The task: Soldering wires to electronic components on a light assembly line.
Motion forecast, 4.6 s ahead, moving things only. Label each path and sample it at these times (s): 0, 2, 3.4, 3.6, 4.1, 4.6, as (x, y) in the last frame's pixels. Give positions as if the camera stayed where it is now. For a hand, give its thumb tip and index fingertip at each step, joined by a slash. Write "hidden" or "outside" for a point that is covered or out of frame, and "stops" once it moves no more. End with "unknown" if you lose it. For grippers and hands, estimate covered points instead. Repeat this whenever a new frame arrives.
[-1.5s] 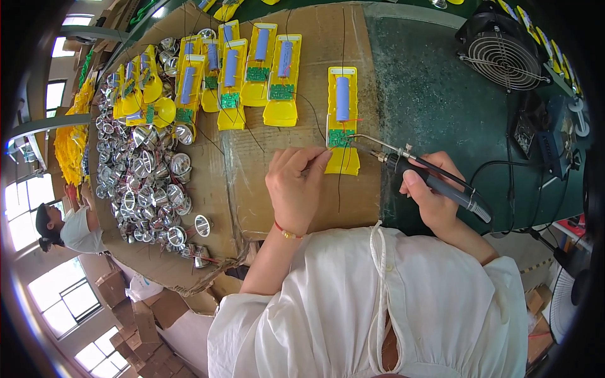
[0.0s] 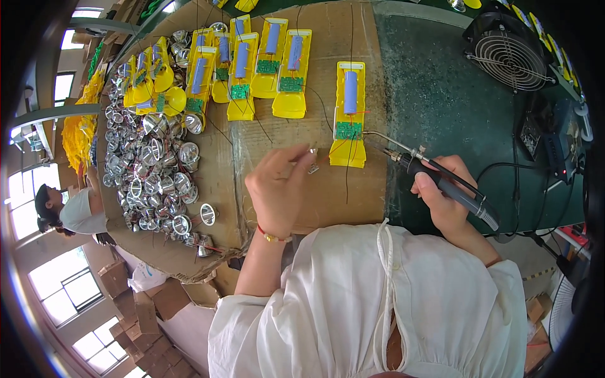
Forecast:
soldering iron with solder feed tube: (440, 181) (436, 174) (463, 161) (463, 155) (475, 159) (468, 185)
yellow lamp housing with battery: hidden hidden outside (347, 29) (366, 127) (366, 127)
silver reflector with wires: (312, 161) (322, 158) outside stops
left hand: (310, 157)/(306, 147) (338, 147)/(333, 148) outside (355, 31)/(338, 10) (243, 181)/(225, 178) (306, 166)/(304, 157)
right hand: (419, 174)/(427, 165) (411, 164)/(416, 157) (453, 156)/(457, 153) (454, 150)/(458, 148) (464, 151)/(464, 146) (457, 176)/(460, 169)

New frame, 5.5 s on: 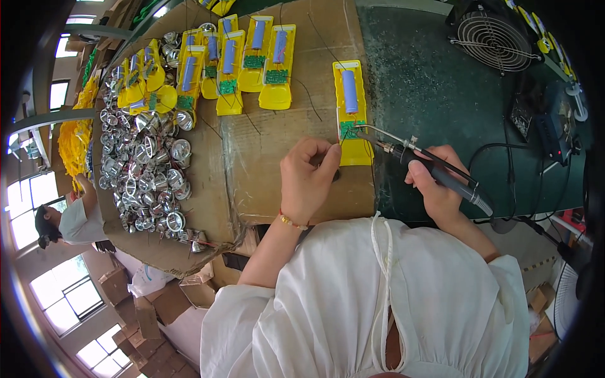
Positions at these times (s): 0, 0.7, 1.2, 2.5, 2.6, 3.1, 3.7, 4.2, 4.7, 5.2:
soldering iron with solder feed tube: (435, 172) (440, 171) (444, 172) (448, 168) (449, 165) (456, 153) (449, 155) (448, 154) (448, 145) (453, 143)
yellow lamp housing with battery: (352, 112) (352, 112) (352, 112) (352, 112) (352, 112) (355, 69) outside stops
yellow lamp housing with battery: hidden hidden hidden outside outside outside outside outside (318, 65) (315, 93)
silver reflector with wires: (319, 161) (321, 161) hidden (346, 188) (345, 188) (369, 133) outside stops
left hand: (335, 148)/(332, 153) (337, 149)/(334, 154) (334, 144)/(331, 146) (331, 149)/(327, 153) (330, 151)/(328, 152) (313, 98)/(308, 102) outside outside (307, 92)/(311, 54) (321, 144)/(308, 98)
right hand: (412, 161)/(418, 155) (424, 159)/(428, 152) (426, 162)/(431, 154) (426, 152)/(429, 147) (430, 150)/(433, 146) (439, 136)/(443, 134) (433, 143)/(438, 136) (432, 142)/(435, 136) (434, 129)/(438, 127) (439, 128)/(441, 126)

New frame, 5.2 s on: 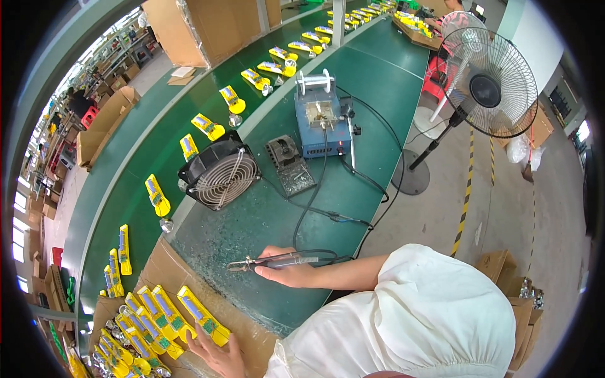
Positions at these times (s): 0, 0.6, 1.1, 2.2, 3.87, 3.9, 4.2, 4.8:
soldering iron with solder feed tube: (277, 262) (280, 260) (280, 262) (286, 234) (285, 233) (284, 232) (284, 234) (270, 264)
left hand: (228, 335)/(197, 323) (222, 314)/(202, 306) (197, 350)/(171, 349) outside (211, 345)/(200, 345) (209, 345)/(201, 345) (213, 353)/(207, 354) (218, 337)/(218, 338)
right hand: (258, 270)/(262, 263) (259, 268)/(264, 264) (260, 270)/(264, 265) (278, 239)/(279, 239) (276, 234)/(278, 235) (277, 234)/(278, 235) (276, 237)/(277, 237) (268, 272)/(265, 259)

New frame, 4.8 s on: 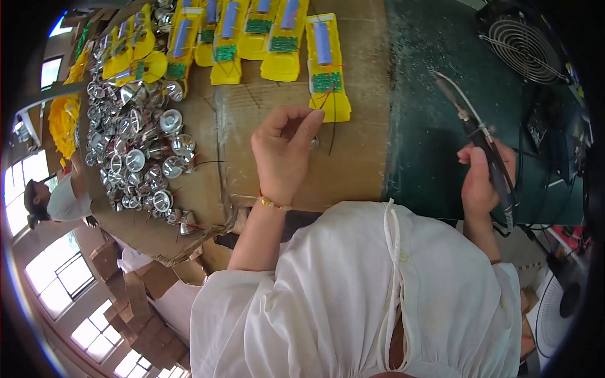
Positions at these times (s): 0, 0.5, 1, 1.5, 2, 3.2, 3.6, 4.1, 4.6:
soldering iron with solder feed tube: (483, 146) (449, 151) (437, 140) (425, 130) (445, 158) (450, 154) (434, 145) (436, 147) (469, 147)
left hand: (318, 113)/(313, 113) (305, 106)/(305, 110) (327, 111)/(321, 114) (327, 109)/(323, 112) (311, 111)/(306, 115) (336, 114)/(332, 111) (336, 115)/(334, 112) (339, 113)/(338, 111) (333, 111)/(331, 106)
right hand: (473, 148)/(483, 134) (426, 142)/(434, 130) (415, 128)/(422, 119) (408, 118)/(415, 112) (403, 134)/(406, 124) (419, 139)/(425, 129) (414, 130)/(421, 122) (412, 133)/(420, 127) (450, 133)/(454, 126)

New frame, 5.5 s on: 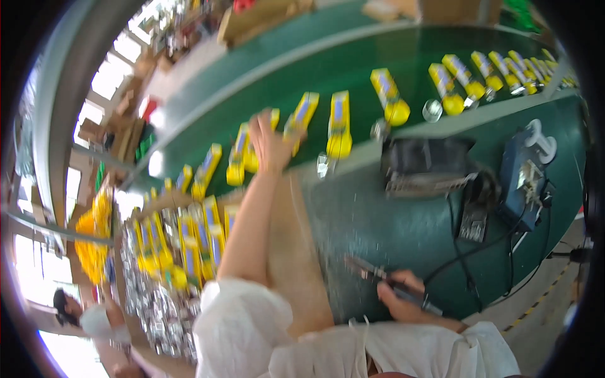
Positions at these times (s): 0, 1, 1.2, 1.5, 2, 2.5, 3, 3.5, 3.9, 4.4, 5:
soldering iron with solder feed tube: (397, 286) (407, 271) (407, 269) (405, 272) (414, 263) (411, 263) (407, 272) (410, 277) (405, 289) (368, 331) (367, 332)
yellow lamp housing with battery: (301, 118) (244, 338) (244, 338) (244, 338) (284, 263) (301, 296) stops
silver reflector with wires: hidden hidden hidden hidden hidden hidden (292, 300) (292, 300) (294, 330) hidden hidden
right hand: (378, 283)/(387, 278) (388, 267)/(393, 264) (389, 266)/(394, 263) (388, 269)/(393, 265) (400, 259)/(401, 257) (401, 260)/(400, 256) (395, 267)/(395, 261) (394, 270)/(395, 264) (388, 284)/(391, 276) (349, 329)/(355, 320) (347, 330)/(354, 322)

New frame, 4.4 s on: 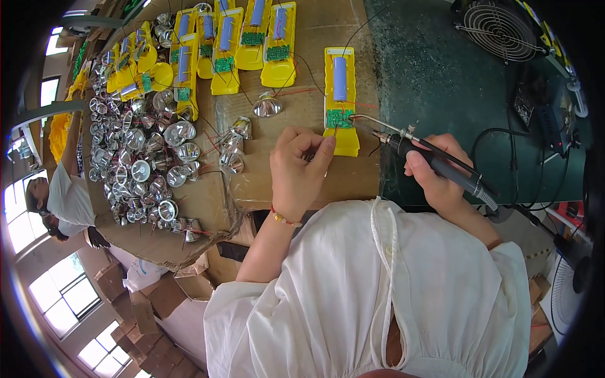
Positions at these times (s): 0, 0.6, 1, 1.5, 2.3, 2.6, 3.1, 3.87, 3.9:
soldering iron with solder feed tube: (435, 164) (434, 167) (439, 164) (433, 161) (444, 153) (469, 139) (470, 136) (479, 127) (482, 131)
yellow lamp housing with battery: (340, 101) (340, 101) (340, 101) (340, 101) (340, 101) (337, 101) outside hidden hidden
yellow lamp housing with battery: outside outside outside outside outside outside outside (378, 79) (378, 79)
yellow lamp housing with battery: outside outside outside outside outside outside outside (320, 29) (316, 39)
silver reflector with wires: hidden hidden hidden (328, 173) (331, 181) (332, 184) outside stops
left hand: (330, 139)/(324, 142) (332, 140)/(328, 142) (333, 138)/(327, 143) (331, 137)/(326, 142) (328, 133)/(324, 139) (323, 136)/(320, 138) outside (355, 92)/(351, 90) (360, 103)/(355, 101)
right hand: (411, 155)/(417, 146) (407, 157)/(415, 149) (418, 153)/(423, 143) (407, 149)/(414, 142) (426, 139)/(431, 131) (456, 128)/(460, 125) (451, 123)/(457, 121) (461, 121)/(463, 118) (465, 119)/(467, 117)

